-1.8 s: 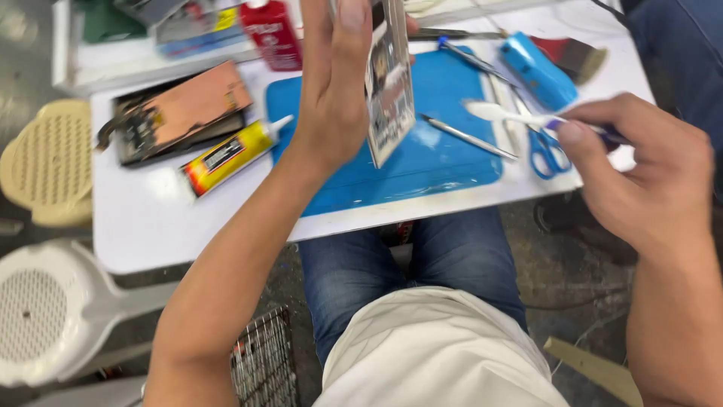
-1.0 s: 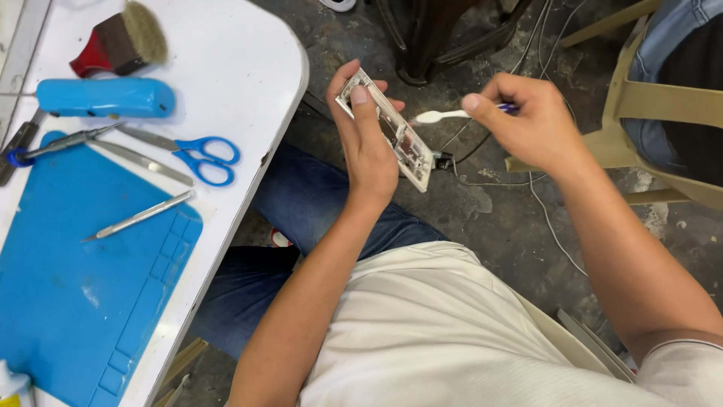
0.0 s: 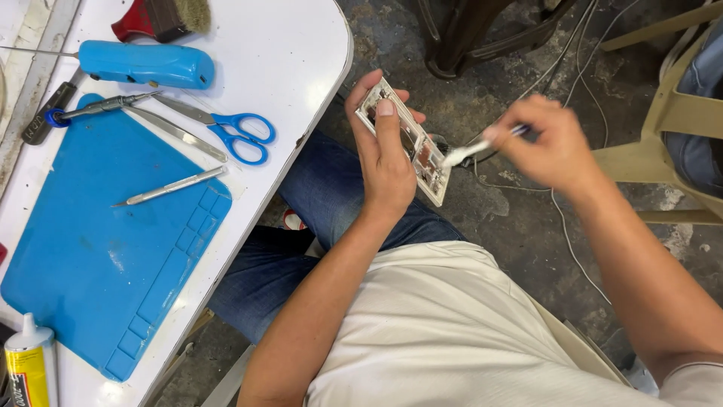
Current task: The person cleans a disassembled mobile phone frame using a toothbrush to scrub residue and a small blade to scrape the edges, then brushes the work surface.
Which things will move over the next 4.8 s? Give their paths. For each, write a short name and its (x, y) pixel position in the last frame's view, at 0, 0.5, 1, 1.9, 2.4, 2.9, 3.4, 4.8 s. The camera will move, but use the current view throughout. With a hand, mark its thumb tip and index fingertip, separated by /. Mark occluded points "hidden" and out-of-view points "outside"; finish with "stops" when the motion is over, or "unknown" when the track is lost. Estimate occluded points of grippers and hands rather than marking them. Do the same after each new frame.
silver phone frame: (408, 139) (414, 149) (418, 158) (406, 145) (405, 153) (410, 154) (158, 374) hidden
white and purple toothbrush: (493, 141) (490, 149) (491, 134) (474, 172) (467, 176) (499, 151) (324, 98) (156, 162)
silver craft knife: (173, 187) (173, 187) (173, 187) (173, 187) (173, 187) (173, 187) (173, 187) (120, 241)
left hand: (384, 105)/(380, 78) (385, 98)/(399, 81) (394, 108)/(412, 99) (387, 116)/(361, 93) (383, 118)/(363, 92) (394, 121)/(374, 93) outside/(173, 302) unknown
right hand: (487, 134)/(497, 138) (482, 152)/(490, 150) (483, 134)/(502, 134) (476, 163)/(480, 182) (469, 172)/(471, 184) (498, 143)/(501, 153) (333, 90)/(320, 80) (121, 243)/(123, 236)

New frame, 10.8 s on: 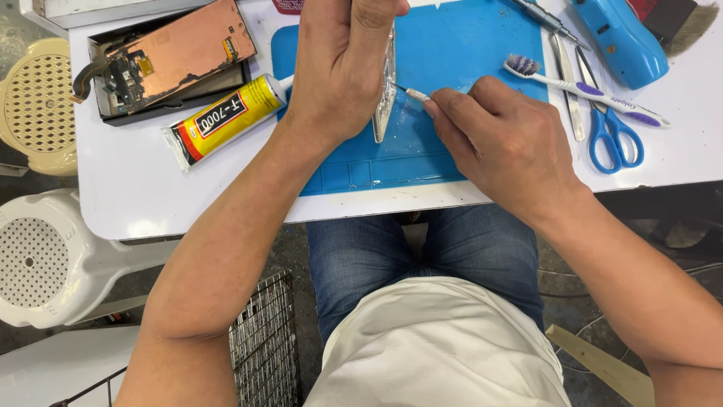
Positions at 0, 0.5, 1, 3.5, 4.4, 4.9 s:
silver phone frame: (387, 70) (388, 70) (388, 70) (388, 73) (379, 10) (381, 92)
silver craft knife: (420, 97) (419, 98) (419, 97) (420, 101) (453, 107) (447, 113)
right hand: (432, 104)/(441, 101) (433, 105)/(446, 108) (433, 105)/(443, 107) (435, 109)/(444, 109) (434, 99)/(435, 117) (434, 108)/(434, 106)

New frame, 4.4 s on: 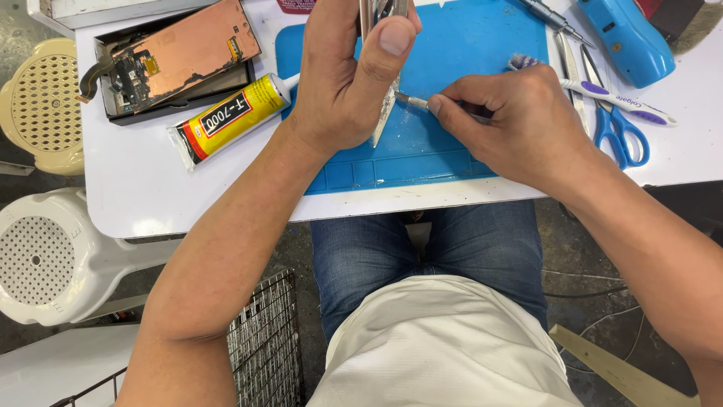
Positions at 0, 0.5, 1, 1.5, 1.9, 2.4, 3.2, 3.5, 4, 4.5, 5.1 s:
silver phone frame: (384, 14) (385, 95) (390, 12) (389, 4) (397, 4) (414, 11) outside (369, 14) (356, 106) (367, 109) (364, 105)
silver craft knife: (458, 109) (451, 114) (457, 115) (456, 115) (455, 117) (454, 118) (459, 110) (448, 119) (416, 110) stops
left hand: (397, 28)/(415, 26) (401, 11)/(406, 30) (401, 29)/(418, 30) (399, 21)/(417, 23) (413, 19)/(407, 27) (437, 33)/(436, 17) (443, 10)/outside outside (387, 88)/(304, 53) (396, 104)/(327, 82) (383, 99)/(317, 81)
right hand: (438, 101)/(439, 119) (438, 110)/(438, 108) (439, 105)/(437, 108) (439, 107)/(439, 107) (441, 110)/(439, 111) (445, 108)/(441, 108) (441, 104)/(439, 103) (442, 115)/(439, 107) (434, 137)/(424, 116) (429, 145)/(422, 119) (431, 143)/(423, 116)

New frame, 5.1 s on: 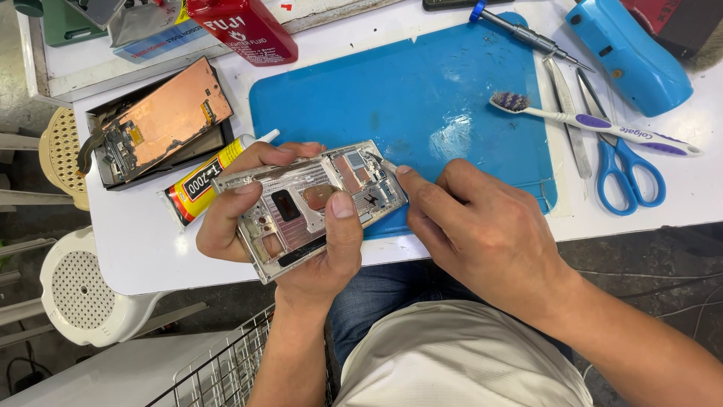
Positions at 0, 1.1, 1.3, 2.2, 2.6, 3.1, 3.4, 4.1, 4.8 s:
silver phone frame: (313, 207) (311, 210) (306, 155) (324, 173) (319, 165) (312, 156) (320, 156) (319, 133) (333, 131)
silver craft knife: (393, 168) (415, 176) (432, 169) (396, 169) (400, 162) stops
left hand: (335, 194)/(257, 196) (340, 192)/(261, 181) (344, 142)/(300, 64) (353, 166)/(339, 97) (347, 151)/(333, 81) (339, 138)/(321, 56) (349, 139)/(338, 68) (353, 117)/(353, 21) (366, 124)/(368, 31)
right hand: (414, 198)/(401, 173) (427, 194)/(412, 166) (444, 181)/(430, 162) (416, 178)/(423, 179) stops

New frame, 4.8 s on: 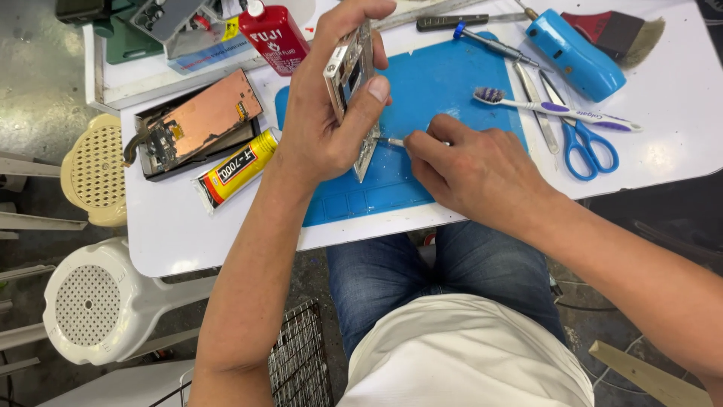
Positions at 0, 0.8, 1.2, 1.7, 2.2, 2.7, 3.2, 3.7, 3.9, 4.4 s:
left hand: (379, 81)/(381, 13) (383, 77)/(379, 10) (381, 74)/(374, 6) (384, 78)/(370, 10) (384, 79)/(374, 14) (376, 72)/(366, 7) (382, 84)/(381, 20) (376, 67)/outside (379, 70)/(373, 4) (393, 83)/(399, 19)

